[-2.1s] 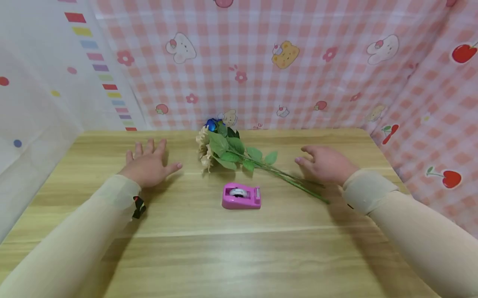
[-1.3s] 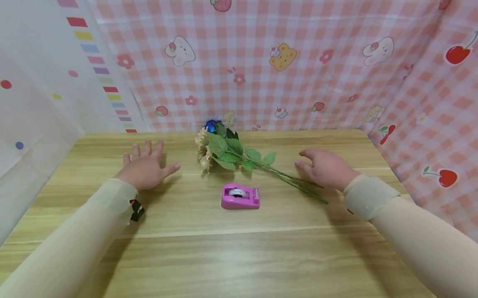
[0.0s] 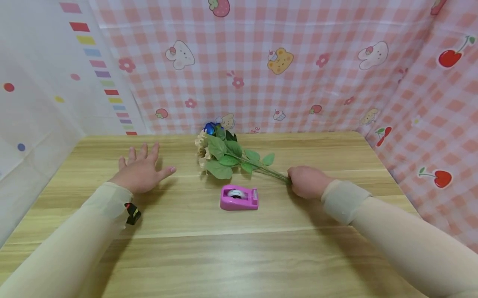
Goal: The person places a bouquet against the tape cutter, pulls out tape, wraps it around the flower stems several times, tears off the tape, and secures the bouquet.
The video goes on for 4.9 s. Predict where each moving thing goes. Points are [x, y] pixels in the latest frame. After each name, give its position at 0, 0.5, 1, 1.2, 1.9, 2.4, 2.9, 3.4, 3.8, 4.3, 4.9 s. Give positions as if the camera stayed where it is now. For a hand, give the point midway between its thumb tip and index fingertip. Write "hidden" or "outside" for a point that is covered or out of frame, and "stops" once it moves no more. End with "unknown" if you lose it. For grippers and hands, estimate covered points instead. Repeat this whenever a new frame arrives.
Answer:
artificial flower bouquet: [236, 158] [238, 158] [239, 154] [242, 151] [278, 151] [295, 161] [284, 162] [279, 164] stops
right hand: [290, 182] [290, 182] [287, 184] [288, 184] [289, 208] [277, 210] [266, 210] [262, 210] [274, 207] [284, 188] [279, 183]

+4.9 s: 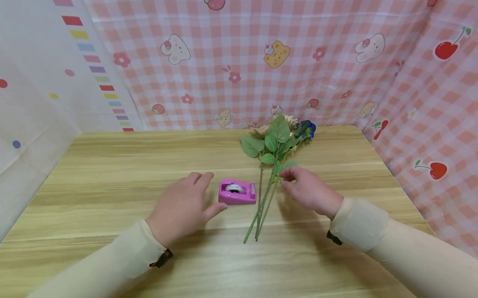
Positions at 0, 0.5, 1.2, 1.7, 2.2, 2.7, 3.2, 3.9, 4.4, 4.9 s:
artificial flower bouquet: [276, 160] [276, 160] [276, 160] [276, 160] [276, 157] [284, 156] [284, 156] [292, 157] stops
left hand: [219, 189] [232, 198] [239, 206] [259, 217] [253, 215] [246, 218] [247, 220] [255, 207] unknown
right hand: [277, 178] [269, 177] [255, 180] [256, 177] [252, 180] [246, 188] [244, 189] stops

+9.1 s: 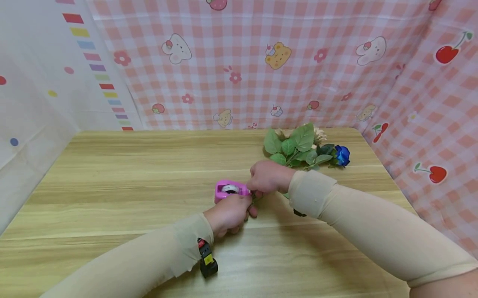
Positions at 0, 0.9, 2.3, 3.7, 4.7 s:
artificial flower bouquet: [293, 159] [291, 157] [274, 151] [269, 149] [265, 148]

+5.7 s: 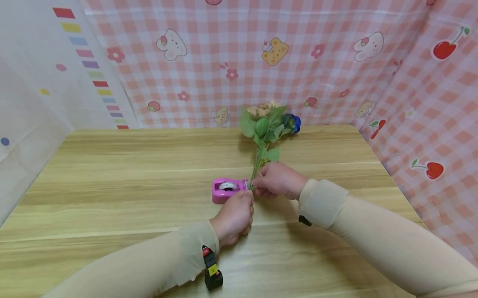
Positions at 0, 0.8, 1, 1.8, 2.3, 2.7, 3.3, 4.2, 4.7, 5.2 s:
artificial flower bouquet: [263, 145] [265, 144] [264, 144] [264, 142] [265, 142] [264, 141] [264, 141] [263, 139] [263, 140] [263, 135]
left hand: [251, 195] [252, 196] [252, 195] [252, 193] [253, 195] [253, 195] [252, 206] [226, 191] stops
right hand: [254, 186] [257, 184] [255, 180] [253, 181] [253, 184] [249, 182] [248, 182] [246, 180] stops

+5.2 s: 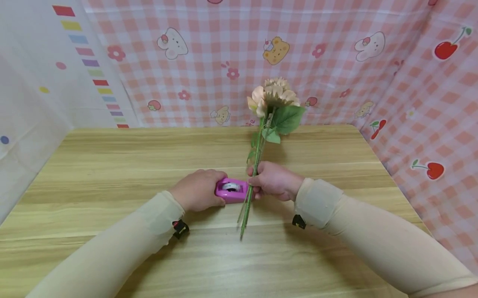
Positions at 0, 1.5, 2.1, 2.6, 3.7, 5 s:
artificial flower bouquet: [264, 135] [273, 137] [269, 134] [274, 135] stops
right hand: [246, 179] [248, 175] [249, 174] [248, 174] [249, 172] [249, 169]

